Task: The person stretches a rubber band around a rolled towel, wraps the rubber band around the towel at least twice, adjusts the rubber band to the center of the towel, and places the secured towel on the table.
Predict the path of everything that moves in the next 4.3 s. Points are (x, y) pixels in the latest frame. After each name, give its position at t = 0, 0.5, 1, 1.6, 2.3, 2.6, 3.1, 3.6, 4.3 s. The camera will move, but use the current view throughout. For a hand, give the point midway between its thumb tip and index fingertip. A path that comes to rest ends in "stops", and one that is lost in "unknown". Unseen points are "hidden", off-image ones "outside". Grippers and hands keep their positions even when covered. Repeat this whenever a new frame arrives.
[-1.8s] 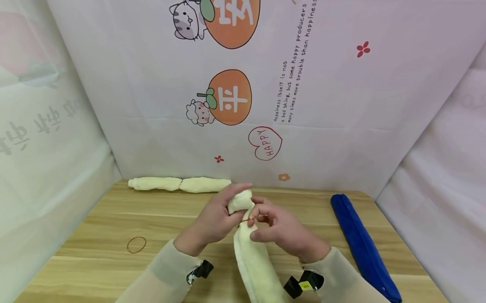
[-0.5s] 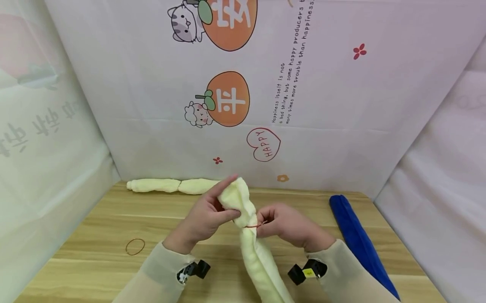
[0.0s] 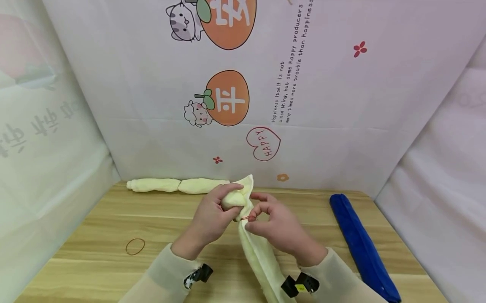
rolled pale yellow towel: (250, 237) (245, 240) (244, 238) (246, 217) (256, 213) (253, 218) (250, 222) (247, 229) (252, 243)
red rubber band: (245, 219) (248, 229) (244, 229) (249, 210) (255, 204) (249, 208) (247, 214) (244, 219) (249, 236)
left hand: (247, 197) (230, 189) (226, 208) (215, 197) (223, 188) (224, 184) (231, 185) (230, 186) (229, 212)
right hand: (253, 225) (257, 228) (257, 231) (272, 215) (266, 203) (256, 214) (258, 213) (250, 218) (263, 236)

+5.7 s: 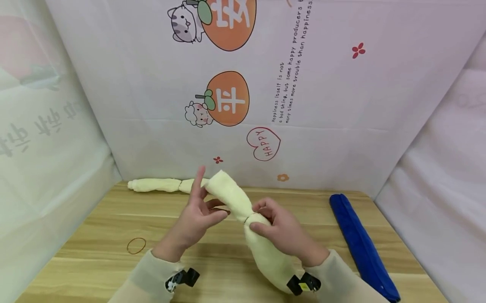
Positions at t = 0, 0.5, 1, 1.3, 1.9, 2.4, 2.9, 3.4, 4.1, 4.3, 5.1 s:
rolled pale yellow towel: (254, 223) (252, 225) (249, 224) (245, 227) (243, 225) (246, 230) (249, 229) (248, 225) (247, 213) stops
red rubber band: (249, 217) (248, 220) (248, 218) (246, 222) (244, 218) (248, 228) (250, 224) (249, 222) (249, 208) (248, 202) (245, 208)
left hand: (221, 188) (234, 195) (232, 193) (233, 195) (231, 195) (228, 197) (225, 199) (220, 190) (249, 197) (246, 193) (238, 192)
right hand: (255, 220) (253, 220) (252, 219) (250, 223) (249, 219) (261, 229) (263, 224) (261, 223) (257, 210) (251, 211) (255, 207)

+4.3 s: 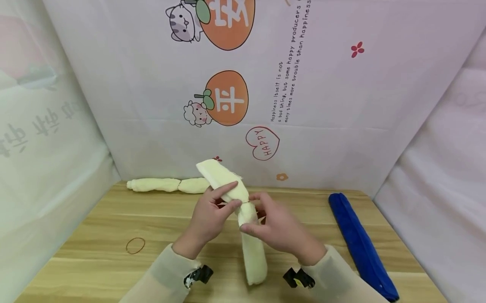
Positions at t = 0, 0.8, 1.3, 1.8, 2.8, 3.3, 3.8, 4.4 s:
rolled pale yellow towel: (247, 207) (246, 210) (245, 218) (239, 208) (247, 223) (249, 214) (251, 211) (246, 216)
red rubber band: (247, 202) (244, 208) (242, 217) (237, 205) (247, 222) (248, 212) (249, 207) (245, 211)
left hand: (245, 192) (237, 192) (238, 193) (229, 186) (238, 193) (236, 190) (240, 194) (245, 192)
right hand: (250, 211) (254, 206) (250, 214) (254, 215) (262, 224) (250, 216) (256, 210) (256, 210)

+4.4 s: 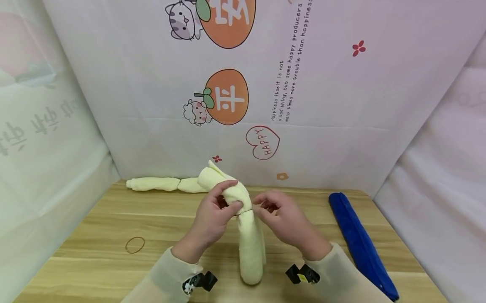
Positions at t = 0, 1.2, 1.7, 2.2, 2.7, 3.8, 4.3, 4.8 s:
rolled pale yellow towel: (246, 215) (241, 220) (249, 205) (245, 215) (242, 211) (241, 222) (251, 207) (243, 210)
red rubber band: (245, 211) (240, 218) (249, 201) (245, 212) (241, 209) (241, 222) (248, 204) (242, 209)
right hand: (256, 209) (252, 222) (250, 205) (249, 217) (250, 208) (254, 224) (251, 215) (251, 213)

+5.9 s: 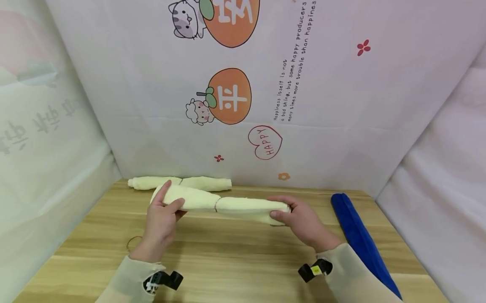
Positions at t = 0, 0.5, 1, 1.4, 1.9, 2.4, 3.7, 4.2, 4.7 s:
rolled pale yellow towel: (219, 204) (196, 200) (177, 197) stops
red rubber band: (216, 204) (195, 199) (176, 197) stops
left hand: (180, 188) (153, 190) (135, 192) (133, 191) (130, 190) (141, 183) (208, 217) (210, 222) (209, 225)
right hand: (272, 205) (251, 196) (227, 191) (223, 194) (227, 190) (248, 190) unknown

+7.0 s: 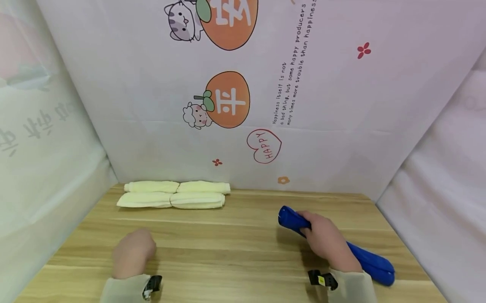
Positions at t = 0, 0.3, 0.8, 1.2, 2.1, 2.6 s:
rolled blue towel: (336, 245) (329, 240) (317, 236) (303, 237) (297, 236) (294, 236)
left hand: (154, 249) (147, 250) (167, 245) (205, 226) (219, 224) (224, 226)
right hand: (304, 221) (300, 216) (293, 212) (278, 216) (270, 220) (269, 219)

